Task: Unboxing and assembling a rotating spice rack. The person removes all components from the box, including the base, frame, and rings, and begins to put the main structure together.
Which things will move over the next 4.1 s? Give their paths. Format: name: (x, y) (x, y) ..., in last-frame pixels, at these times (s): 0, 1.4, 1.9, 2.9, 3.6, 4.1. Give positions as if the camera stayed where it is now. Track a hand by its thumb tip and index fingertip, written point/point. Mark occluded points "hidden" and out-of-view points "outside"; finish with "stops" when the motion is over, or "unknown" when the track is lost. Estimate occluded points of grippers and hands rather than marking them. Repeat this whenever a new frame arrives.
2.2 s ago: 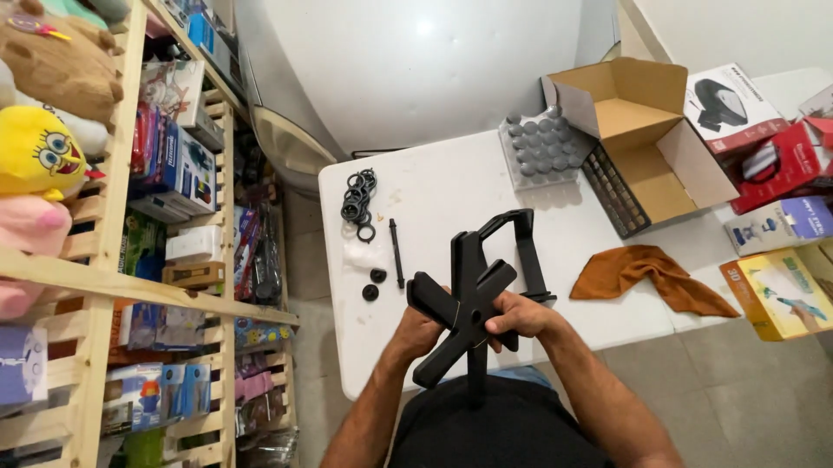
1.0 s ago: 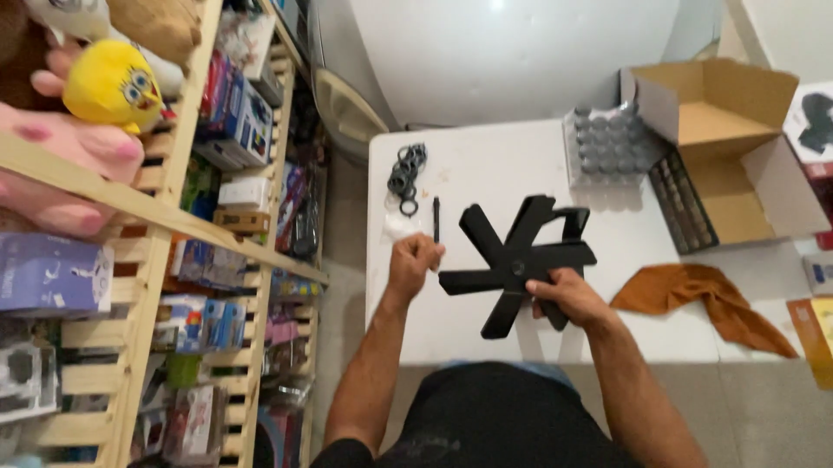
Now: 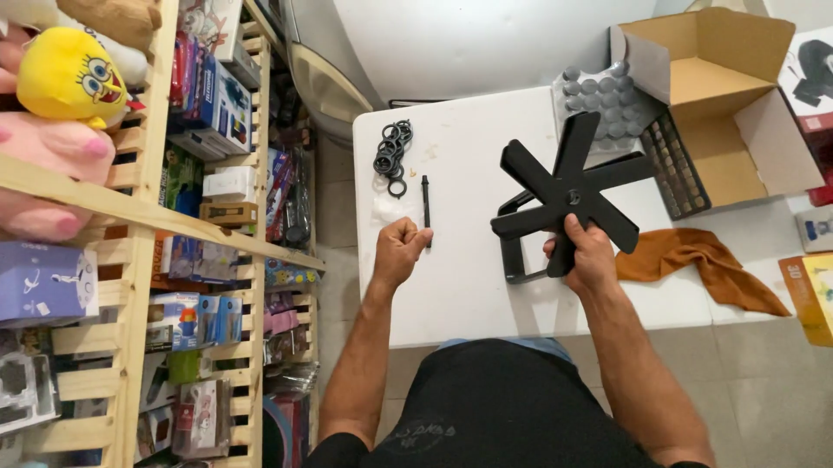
black six-armed star plate: (573, 198) (581, 216) (522, 222) (640, 195) (623, 213) (652, 192)
black six-armed star plate: (570, 200) (579, 219) (519, 222) (522, 233) (457, 263) (443, 262)
left hand: (431, 230)/(406, 247) (436, 273)/(427, 258) (507, 251)/(516, 230) (563, 238)/(560, 222) (483, 265)/(468, 273) (461, 278)/(453, 283)
right hand: (566, 213)/(563, 221) (558, 246)/(572, 240) (530, 256)/(549, 240) (634, 223)/(628, 204) (626, 237)/(639, 224) (662, 215)/(652, 218)

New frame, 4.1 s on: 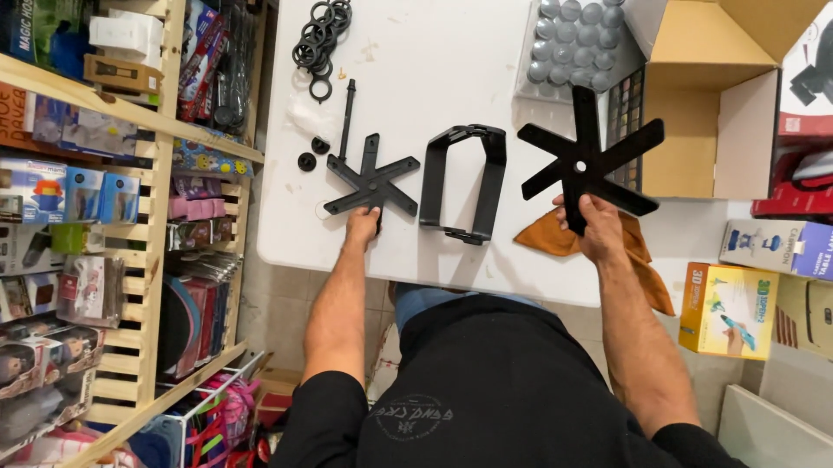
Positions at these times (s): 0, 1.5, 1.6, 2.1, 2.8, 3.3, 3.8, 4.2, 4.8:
black six-armed star plate: (581, 166) (259, 186) (253, 180) (249, 129) (275, 159) (394, 166) (438, 197) (451, 214) (425, 226)
black axle rod: (346, 120) (346, 120) (346, 120) (356, 117) (394, 93) (455, 206) (479, 226) (494, 240) (473, 247)
left hand: (380, 207)/(374, 210) (265, 201)/(269, 198) (256, 198)/(260, 195) (250, 149)/(254, 147) (281, 184)/(283, 177) (391, 190)/(401, 200) (425, 223)/(431, 190) (436, 240)/(445, 211) (420, 249)/(426, 223)
right hand: (581, 194)/(570, 194) (351, 159)/(350, 155) (353, 163)/(352, 157) (356, 172)/(353, 163) (404, 120)/(415, 101) (496, 231)/(495, 217) (508, 251)/(502, 238) (510, 256)/(506, 244) (487, 262)/(494, 249)

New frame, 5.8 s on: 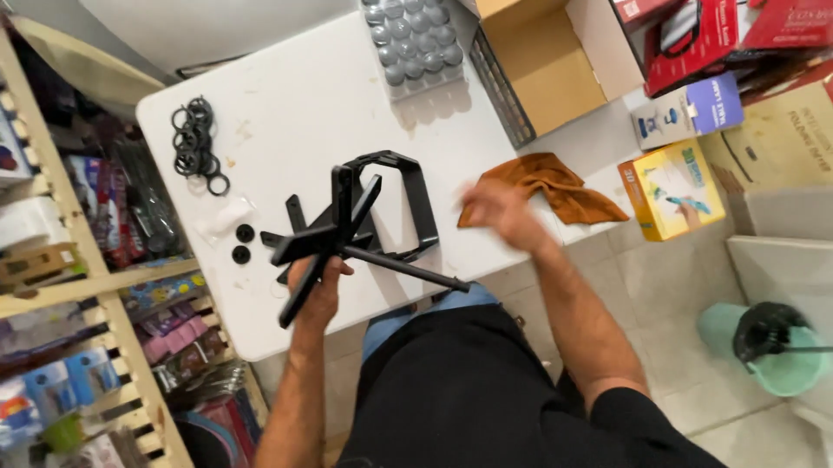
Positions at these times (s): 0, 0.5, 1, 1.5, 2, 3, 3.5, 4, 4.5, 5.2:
black six-armed star plate: (333, 242) (337, 215) (369, 211) (397, 234) (334, 251) (342, 214) (402, 186) (374, 181) (361, 180) (347, 183)
black axle rod: (406, 269) (409, 242) (444, 239) (472, 260) (412, 261) (387, 246) (424, 224) (405, 213) (398, 209) (393, 217)
black rack frame: (391, 208) (391, 208) (391, 208) (391, 208) (391, 208) (391, 208) (380, 208) (381, 219) (375, 221) (366, 223)
open cardboard box: (553, 62) (560, 94) (560, 96) (553, 89) (500, 112) stops
left hand: (331, 257)/(345, 276) (335, 232)/(358, 248) (377, 221)/(392, 240) (396, 251)/(404, 267) (335, 269)/(351, 278) (305, 264)/(293, 207) (365, 178)/(372, 153) (347, 187)/(342, 183) (339, 201)/(345, 178) (326, 194)/(338, 174)
right hand: (467, 215)/(460, 200) (524, 190)/(538, 180) (523, 191)/(538, 180) (531, 175)/(548, 156) (464, 268)/(446, 244) (398, 270)/(389, 259) (429, 235)/(422, 236) (411, 219)/(406, 217) (403, 216)/(396, 215) (387, 217)/(384, 224)

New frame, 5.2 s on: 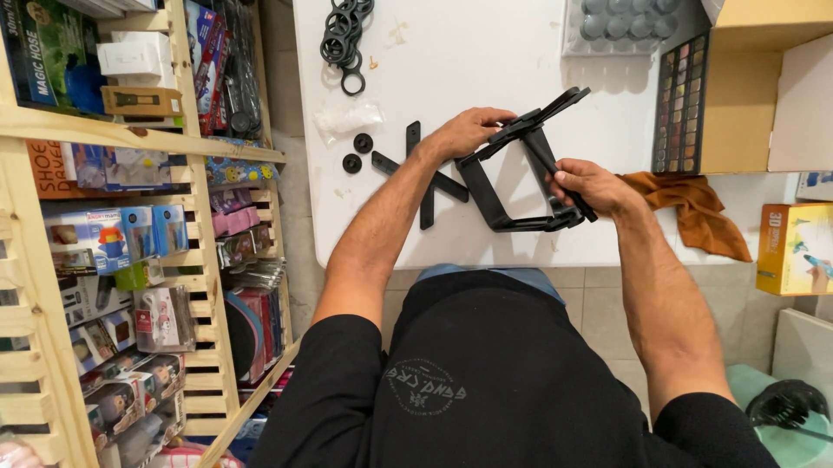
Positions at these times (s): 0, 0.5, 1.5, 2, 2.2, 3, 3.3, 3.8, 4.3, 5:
black six-armed star plate: (527, 127) (526, 123) (523, 133) (504, 123) (498, 121) (489, 112) (489, 111) (494, 112) (518, 130) (515, 129)
black axle rod: (561, 178) (555, 174) (551, 173) (541, 154) (545, 144) (551, 123) (548, 125) (545, 135) (561, 144) (557, 156)
black rack frame: (518, 175) (516, 174) (523, 182) (522, 175) (521, 163) (527, 146) (528, 147) (520, 152) (525, 156) (527, 153)
left hand: (502, 133)/(519, 115) (498, 130)/(511, 113) (498, 140)/(510, 127) (486, 135)/(493, 120) (487, 136)/(490, 118) (476, 130)/(473, 110) (474, 132)/(472, 110) (476, 141)/(472, 121) (496, 171)/(495, 139) (485, 171)/(492, 144)
right hand: (555, 176)/(547, 183) (551, 177)/(545, 183) (557, 183)/(551, 184) (547, 161)/(544, 166) (544, 149)/(548, 154) (524, 128)/(535, 118) (522, 131)/(531, 122) (512, 131)/(516, 131) (522, 149)/(532, 147) (502, 150)/(512, 149)

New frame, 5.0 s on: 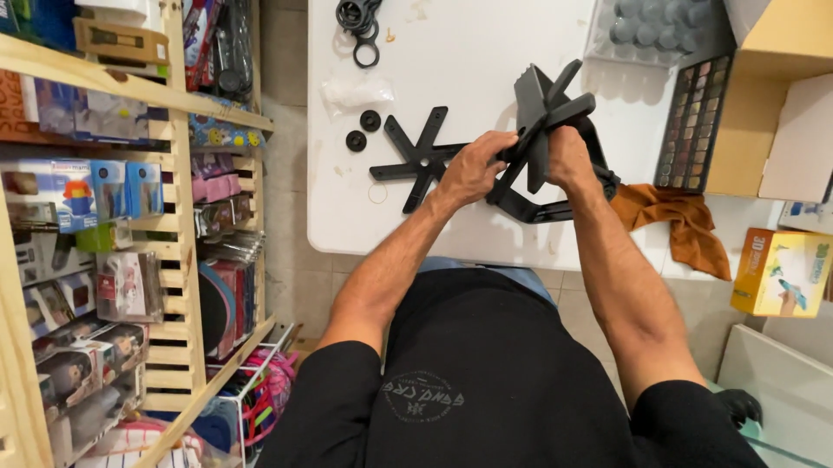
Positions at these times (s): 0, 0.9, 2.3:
black six-armed star plate: (541, 127) (554, 113) (544, 140)
black axle rod: (579, 160) (569, 172) (607, 137)
black rack frame: (549, 153) (526, 165) (582, 123)
left hand: (505, 166)/(517, 140) (513, 124)/(538, 110) (535, 168)/(527, 126)
right hand: (525, 147)/(533, 147) (547, 133)/(543, 124) (556, 153)/(548, 145)

